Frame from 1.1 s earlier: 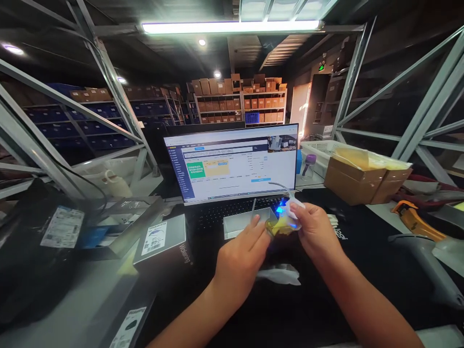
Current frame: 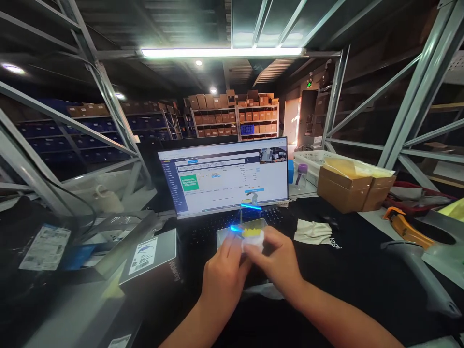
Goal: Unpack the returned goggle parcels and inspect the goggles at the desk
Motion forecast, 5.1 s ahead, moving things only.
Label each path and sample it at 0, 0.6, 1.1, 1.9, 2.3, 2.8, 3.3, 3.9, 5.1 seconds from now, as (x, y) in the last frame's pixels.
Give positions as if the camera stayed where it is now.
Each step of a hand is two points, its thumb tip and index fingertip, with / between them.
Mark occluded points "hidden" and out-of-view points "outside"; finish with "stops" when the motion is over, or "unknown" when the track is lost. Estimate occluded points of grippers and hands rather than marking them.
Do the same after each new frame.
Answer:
tinted mirrored goggles: (246, 232) (253, 252) (254, 270) (258, 264) (238, 238) (242, 237) (250, 239) stops
white cleaning tissue: (253, 243) (263, 252) (275, 260) (272, 259) (292, 200) (249, 243) (253, 251) (252, 246) (270, 232)
left hand: (250, 250)/(247, 241) (235, 254)/(253, 230) (236, 260)/(247, 242) (245, 254)/(256, 241) (222, 241)/(225, 226) (230, 245)/(230, 229) (245, 251)/(239, 233) (243, 249)/(238, 229) (234, 249)/(245, 226)
right hand: (246, 245)/(249, 248) (258, 259)/(270, 263) (272, 273)/(288, 270) (268, 268)/(279, 269) (295, 201)/(285, 202) (239, 248)/(239, 244) (242, 255)/(242, 248) (241, 254)/(241, 243) (262, 238)/(263, 240)

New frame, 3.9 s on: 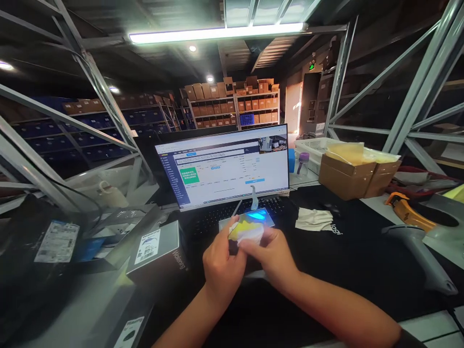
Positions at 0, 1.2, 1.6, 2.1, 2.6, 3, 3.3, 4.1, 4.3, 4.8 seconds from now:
tinted mirrored goggles: (248, 228) (247, 230) (244, 228) (249, 253) (250, 256) (248, 263) (248, 265) (250, 230) (264, 232) (254, 222)
white cleaning tissue: (250, 235) (268, 221) (296, 200) (268, 255) (269, 255) (257, 249) (257, 256) (256, 246) (280, 226) (255, 232)
left hand: (242, 238)/(236, 219) (234, 239)/(244, 216) (225, 244)/(240, 220) (234, 248)/(253, 226) (234, 247)/(245, 230) (244, 248)/(252, 238) (242, 248)/(251, 238) (248, 248)/(248, 235) (245, 248)/(259, 239) (251, 241)/(250, 237)
right hand: (239, 243)/(240, 233) (260, 227)/(261, 230) (294, 212)/(293, 212) (262, 263)/(270, 262) (264, 261)/(269, 265) (252, 257)/(258, 262) (245, 264)/(256, 268) (242, 256)/(248, 256) (268, 224)/(269, 228) (247, 238)/(245, 231)

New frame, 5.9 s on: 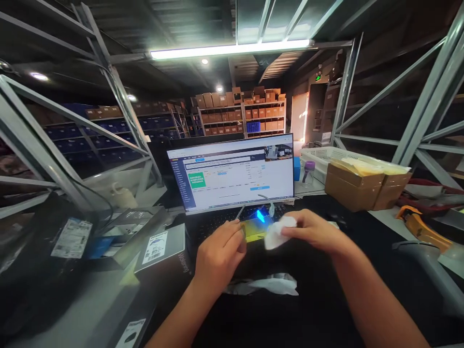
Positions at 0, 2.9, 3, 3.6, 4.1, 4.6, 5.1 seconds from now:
tinted mirrored goggles: (256, 227) (227, 209) (222, 208) (225, 207) (285, 181) (286, 178) (283, 167)
translucent plastic sleeve: (265, 285) (265, 285) (265, 285) (265, 285) (269, 292) (278, 292) (236, 243)
left hand: (240, 239)/(247, 239) (231, 231)/(227, 223) (232, 232)/(226, 224) (223, 228)/(225, 223) (247, 281)/(250, 285) (262, 274)/(257, 290) (240, 247)/(231, 242)

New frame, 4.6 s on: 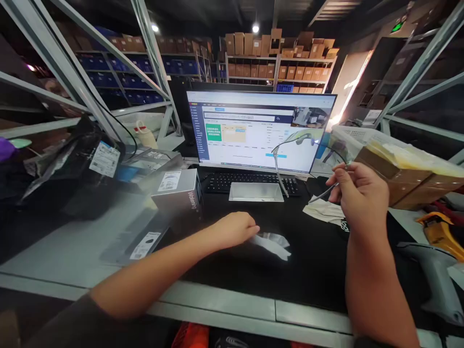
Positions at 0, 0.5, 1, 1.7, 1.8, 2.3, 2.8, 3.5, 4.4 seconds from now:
tinted mirrored goggles: (313, 143) (316, 127) (304, 128) (245, 206) (245, 211) (257, 214) (250, 217) (246, 220) (264, 209)
translucent plastic sleeve: (270, 246) (241, 196) (236, 210) (215, 214) (215, 217) (222, 217) (216, 211) (207, 218) (230, 211)
left hand: (259, 229)/(251, 239) (244, 201)/(237, 195) (236, 205)/(242, 204) (202, 208)/(216, 197) (205, 215)/(216, 202) (218, 221)/(221, 207) (216, 210)/(222, 204) (215, 211)/(217, 208) (233, 213)/(238, 204)
right hand: (334, 169)/(331, 171) (330, 171)/(325, 174) (314, 181)/(310, 183) (278, 194)/(273, 198) (279, 193)/(274, 196) (280, 192)/(272, 192) (275, 198)/(266, 196) (274, 200)/(264, 196) (290, 189)/(281, 187)

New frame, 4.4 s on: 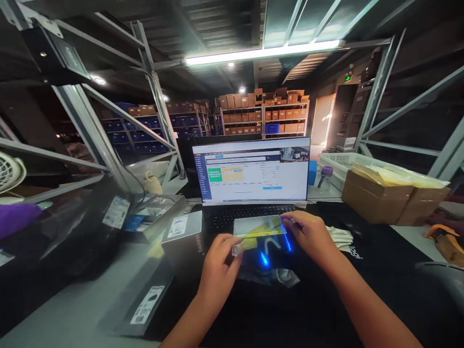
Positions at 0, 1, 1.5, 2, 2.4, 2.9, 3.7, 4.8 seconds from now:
tinted mirrored goggles: (267, 242) (271, 222) (277, 219) (288, 216) (305, 243) (314, 254) (332, 281) (297, 237)
translucent plastic sleeve: (236, 248) (250, 217) (267, 231) (288, 247) (327, 301) (346, 322) outside (322, 284)
small clear spray bottle: hidden outside outside outside outside outside (364, 290) outside
left hand: (239, 249)/(243, 240) (261, 214)/(251, 201) unknown
right hand: (287, 219)/(280, 218) (306, 223)/(304, 230) (302, 224)/(302, 232) (319, 234)/(321, 241) outside outside (361, 296)/(348, 267) outside

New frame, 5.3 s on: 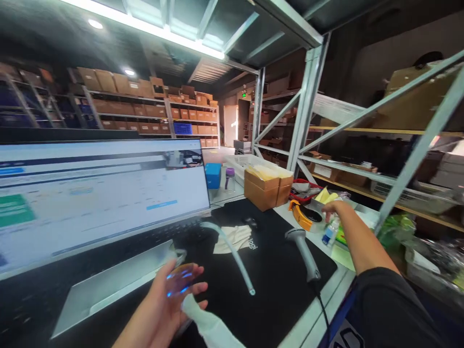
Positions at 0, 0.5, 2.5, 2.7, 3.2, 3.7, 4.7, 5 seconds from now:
tinted mirrored goggles: (181, 278) (185, 288) hidden (199, 283) (179, 276) (181, 273) (176, 303) (163, 297)
white cleaning tissue: hidden (309, 191) (171, 339) (177, 338) (178, 284) (176, 289) (217, 248) (258, 248)
translucent plastic sleeve: (212, 327) outside hidden outside outside outside outside outside
left hand: (185, 262)/(197, 264) (183, 265)/(200, 278) unknown

